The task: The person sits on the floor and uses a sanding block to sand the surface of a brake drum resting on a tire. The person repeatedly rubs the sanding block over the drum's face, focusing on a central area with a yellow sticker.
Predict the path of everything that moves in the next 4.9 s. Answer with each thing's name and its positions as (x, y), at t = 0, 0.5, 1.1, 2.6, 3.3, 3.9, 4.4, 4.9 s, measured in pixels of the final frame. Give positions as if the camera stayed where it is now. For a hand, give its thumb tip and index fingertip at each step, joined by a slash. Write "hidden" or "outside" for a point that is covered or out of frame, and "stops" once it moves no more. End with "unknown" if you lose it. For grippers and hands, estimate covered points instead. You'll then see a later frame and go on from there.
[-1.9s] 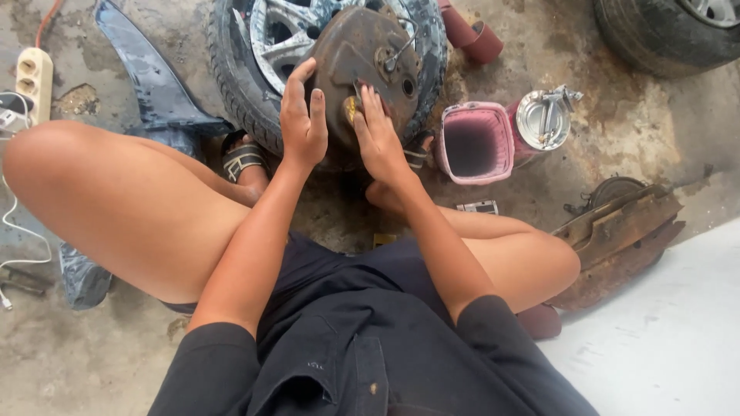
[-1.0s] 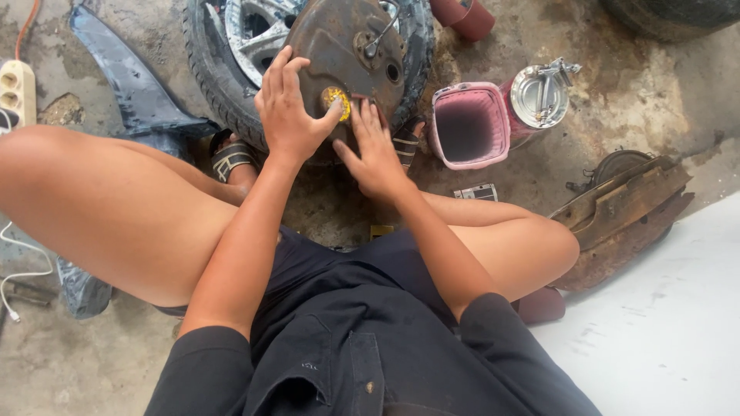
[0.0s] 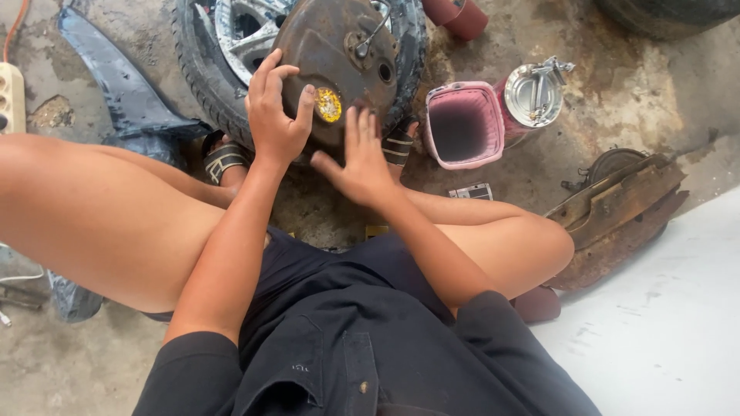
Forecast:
folded reddish-brown sandpaper: (362, 118) (376, 100) (365, 109) (370, 103) (393, 107) (379, 108) (379, 104) (371, 110)
right hand: (311, 156)/(354, 107) (337, 123)/(367, 89) (326, 139)/(355, 101) (344, 131)/(361, 95) (390, 114)/(390, 91) (348, 117)/(376, 97) (349, 113)/(378, 98) (334, 133)/(364, 102)

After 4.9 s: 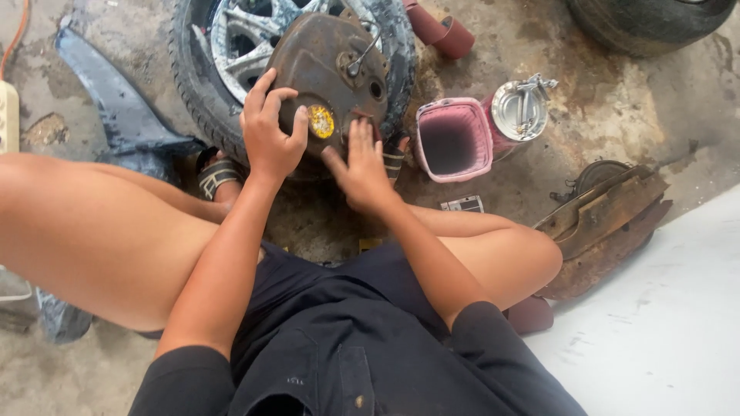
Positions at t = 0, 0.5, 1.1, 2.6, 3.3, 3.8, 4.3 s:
folded reddish-brown sandpaper: (362, 126) (357, 135) (354, 131) (365, 123) (362, 124) (374, 114) (360, 123)
left hand: (302, 107)/(299, 97) (314, 120)/(298, 96) (289, 103)/(294, 93) (296, 106)/(296, 97) (301, 105)/(297, 97) stops
right hand: (325, 149)/(355, 119) (303, 177)/(348, 131) (300, 205)/(342, 125) (313, 182)/(358, 114) (305, 200)/(357, 115) (328, 183)/(369, 104) (316, 201)/(349, 115)

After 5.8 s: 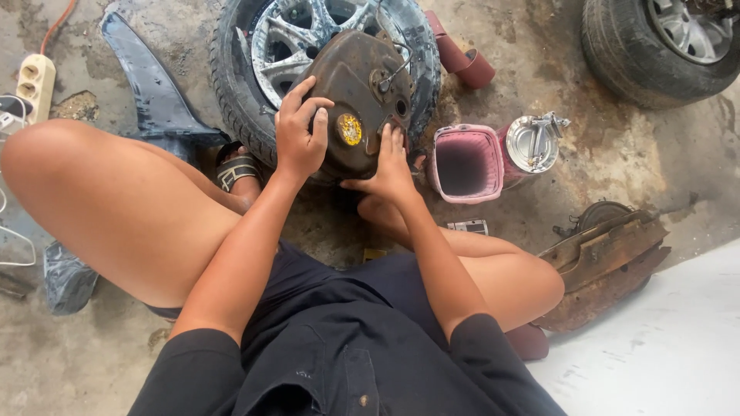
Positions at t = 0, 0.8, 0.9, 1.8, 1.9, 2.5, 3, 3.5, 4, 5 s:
folded reddish-brown sandpaper: (392, 134) (381, 142) (397, 134) (391, 140) (392, 139) (383, 139) (405, 129) (401, 123) (388, 139) (377, 123)
left hand: (322, 109)/(334, 107) (325, 110)/(333, 106) (334, 117)/(336, 107) (359, 147)/(347, 113) (358, 147)/(346, 113) (351, 126)/(339, 98) (341, 117)/(334, 98) (349, 123)/(339, 102) (374, 170)/(378, 148) (373, 164)/(378, 138)
right hand: (342, 186)/(391, 124) (328, 207)/(374, 133) (347, 177)/(392, 123) (328, 192)/(385, 130) (329, 192)/(385, 129) (320, 207)/(373, 134) (366, 151)/(395, 119) (397, 135)/(389, 123) (455, 123)/(442, 124) (382, 155)/(376, 126)

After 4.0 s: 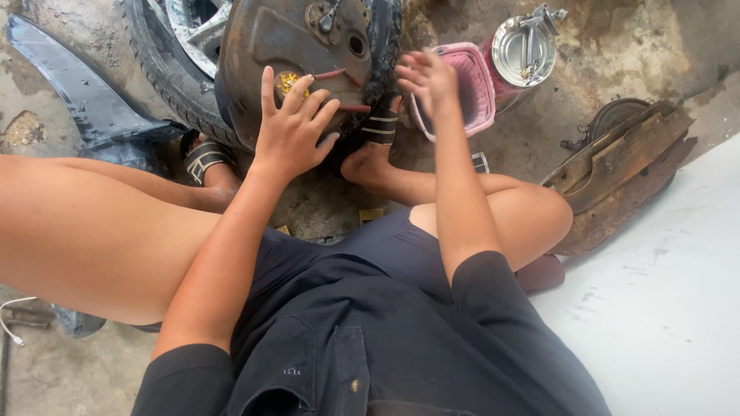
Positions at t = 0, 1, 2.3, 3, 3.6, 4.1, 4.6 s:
folded reddish-brown sandpaper: (342, 90) (326, 74) (348, 75) (334, 87) (375, 78) (381, 90) (376, 88)
left hand: (336, 131)/(334, 103) (333, 124)/(331, 92) (297, 86)/(267, 52) (296, 86)/(268, 56) stops
right hand: (423, 51)/(409, 55) (341, 110)/(328, 76) (325, 102)/(336, 65) (325, 114)/(323, 83) (382, 70)/(374, 67) (379, 74)/(388, 68) (367, 87)/(375, 71)

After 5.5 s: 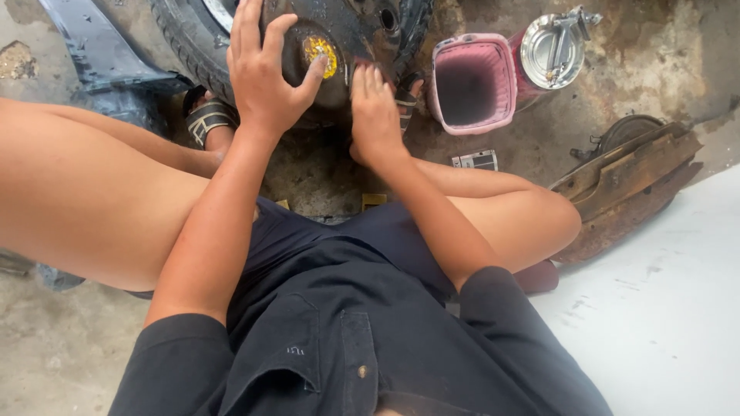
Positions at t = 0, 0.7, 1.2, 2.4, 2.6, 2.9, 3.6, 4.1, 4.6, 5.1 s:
folded reddish-brown sandpaper: (368, 74) (358, 82) (359, 84) (371, 69) (377, 64) (375, 64) (368, 73) (363, 79) (359, 86) (362, 78)
right hand: (374, 110)/(360, 67) (362, 118)/(349, 76) (361, 116)/(352, 78) (367, 118)/(365, 63) (379, 101)/(370, 55) (377, 106)/(366, 59) (372, 113)/(361, 69) (368, 125)/(355, 76) (363, 127)/(350, 81) (366, 121)/(354, 75)

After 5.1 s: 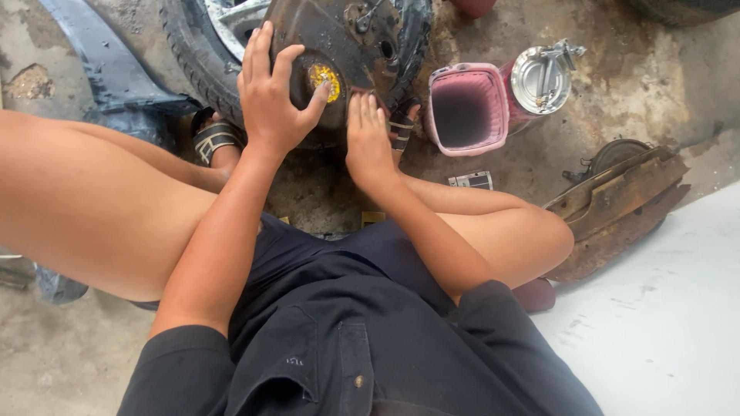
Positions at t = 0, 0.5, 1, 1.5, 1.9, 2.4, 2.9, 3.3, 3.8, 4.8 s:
folded reddish-brown sandpaper: (363, 101) (369, 93) (376, 90) (375, 89) (361, 105) (360, 109) (360, 104) (378, 90) (372, 92) (359, 109)
right hand: (367, 141)/(356, 98) (361, 158)/(364, 90) (381, 131)/(368, 86) (377, 123)/(368, 82) (365, 144)/(352, 102) (364, 148)/(352, 106) (364, 144)/(352, 102) (381, 124)/(371, 83) (378, 130)/(365, 87) (361, 146)/(352, 106)

